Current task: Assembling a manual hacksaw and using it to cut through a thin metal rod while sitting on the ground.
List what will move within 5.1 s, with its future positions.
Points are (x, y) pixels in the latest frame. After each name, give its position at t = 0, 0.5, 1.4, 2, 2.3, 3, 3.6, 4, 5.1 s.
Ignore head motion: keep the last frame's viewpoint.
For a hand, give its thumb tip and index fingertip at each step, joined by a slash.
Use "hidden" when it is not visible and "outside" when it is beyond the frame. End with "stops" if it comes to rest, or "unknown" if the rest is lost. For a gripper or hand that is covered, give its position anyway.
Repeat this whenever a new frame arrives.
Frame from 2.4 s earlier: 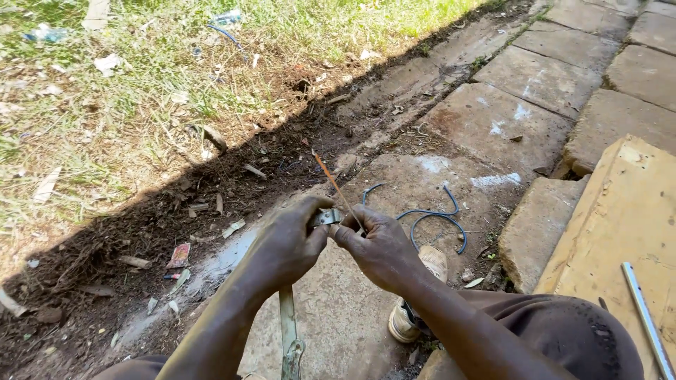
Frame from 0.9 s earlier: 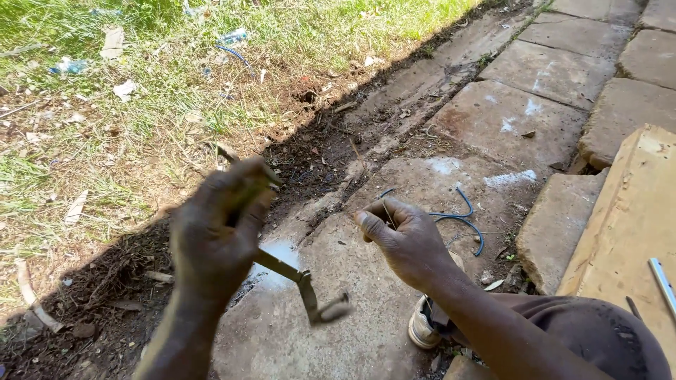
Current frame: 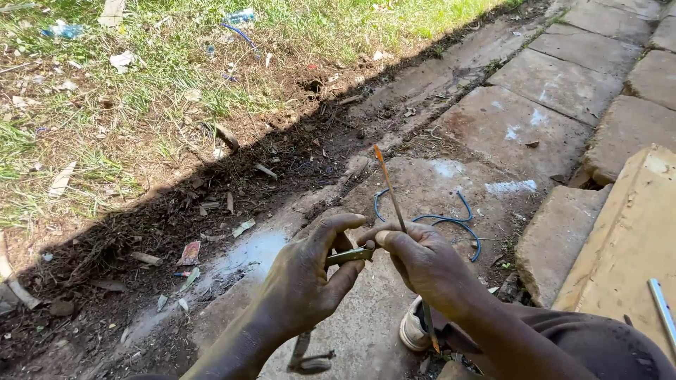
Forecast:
metal hacksaw frame with yellow handle: (312, 306) (343, 262) (345, 258) (307, 321) (310, 314) (323, 285) (316, 305) (306, 302) (287, 300)
orange-tipped hacksaw blade: (405, 232) (403, 240) (406, 260) (389, 251) (380, 252) (385, 251) (380, 250) (371, 230) (349, 297)
left hand: (359, 269)/(361, 219) (349, 270)/(344, 257) (350, 262)/(348, 254) (342, 263)/(353, 254) (342, 262)/(349, 254) (348, 258)/(350, 253) (337, 251)/(344, 237) (328, 234)/(335, 219) (299, 214)/(309, 198)
right hand: (384, 233)/(361, 245) (373, 246)/(365, 252) (381, 244)/(371, 229) (361, 263)/(360, 256) (358, 260)/(363, 262) (358, 260)/(352, 263) (356, 264)/(352, 260) (375, 242)/(355, 244) (349, 281)/(343, 284)

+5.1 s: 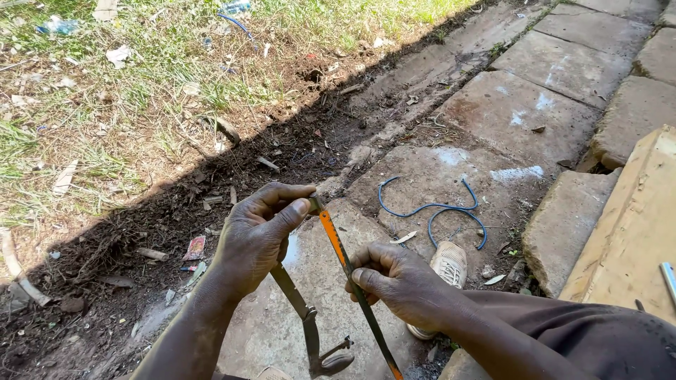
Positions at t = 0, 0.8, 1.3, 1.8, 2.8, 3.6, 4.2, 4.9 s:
metal hacksaw frame with yellow handle: (294, 296) (292, 310) outside outside (358, 367) (360, 350) (392, 352) (412, 329)
orange-tipped hacksaw blade: (357, 290) (332, 276) (351, 340) outside (435, 348) (458, 351) (471, 341) (456, 291)
left hand: (303, 208)/(313, 191) (234, 142)/(253, 135) (164, 152)/(190, 145) (218, 190)/(235, 190) (341, 191)/(349, 191) (388, 191)/(391, 188) (386, 328)/(410, 324) (397, 313)/(434, 339)
right hand: (356, 275)/(350, 278) (346, 299)/(341, 294) (364, 347)/(348, 330) (364, 373)/(352, 357) (456, 373)/(436, 347) (478, 373)/(456, 348) outside/(481, 366) (438, 277)/(424, 285)

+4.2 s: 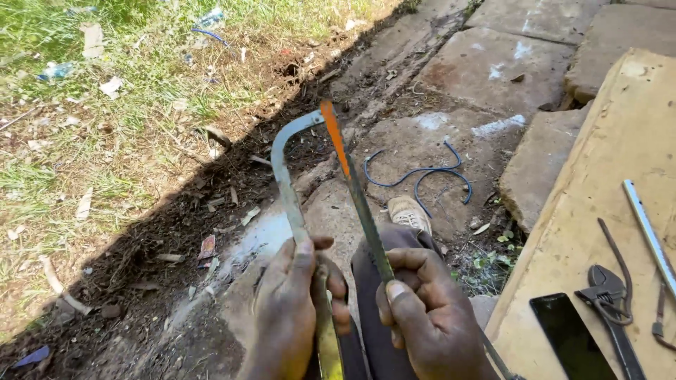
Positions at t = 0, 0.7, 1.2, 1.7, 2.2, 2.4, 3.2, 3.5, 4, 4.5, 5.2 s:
metal hacksaw frame with yellow handle: (312, 264) (322, 242) (343, 256) (352, 266) (366, 265) (370, 260) (318, 254) (309, 268) (315, 268) (314, 271) (309, 317)
orange-tipped hacksaw blade: (375, 245) (353, 205) (339, 187) (351, 199) (369, 176) (376, 173) (416, 217) (397, 243) (390, 252) (381, 261) (385, 293)
left hand: (301, 244)/(329, 242) (310, 232)/(342, 247) (318, 238)/(359, 258) (325, 264)/(363, 291) (333, 260)/(374, 289) (341, 259)/(376, 288) (323, 276)/(335, 269) (312, 281)/(323, 268) (318, 282)/(331, 271) (315, 277)/(332, 270) (303, 284)/(317, 278)
right hand: (397, 290)/(386, 265) (328, 192)/(331, 207) (330, 182)/(323, 204) (333, 198)/(331, 211) (359, 188)/(351, 199) (371, 182)/(351, 190) (414, 199)/(392, 191) (410, 251)/(390, 261) (400, 256)/(376, 248) (387, 261)/(367, 257) (382, 292)/(370, 290)

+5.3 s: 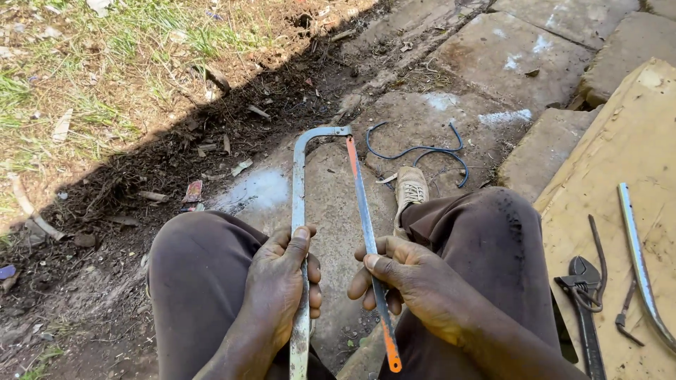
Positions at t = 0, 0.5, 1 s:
metal hacksaw frame with yellow handle: (301, 264) (303, 261) (278, 242)
orange-tipped hacksaw blade: (373, 253) (365, 259) (349, 247)
left hand: (301, 231)/(312, 227) (306, 236)/(316, 240) (288, 263)/(273, 226)
right hand: (372, 257)/(359, 256) (363, 292)/(354, 283) (352, 306)/(338, 293)

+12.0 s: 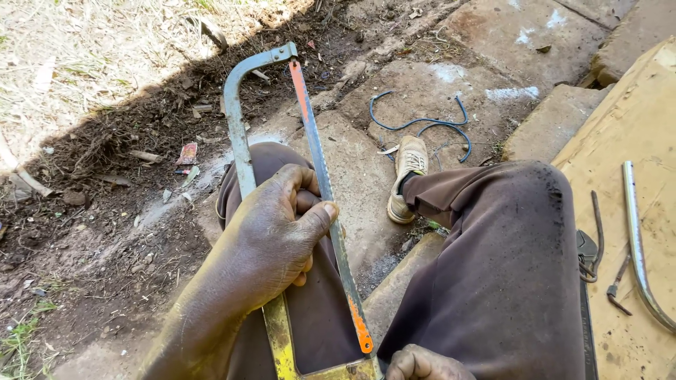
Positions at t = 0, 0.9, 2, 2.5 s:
left hand: (332, 210)/(327, 199) (333, 216)/(324, 201) (332, 232)/(321, 166) (332, 236)/(343, 225)

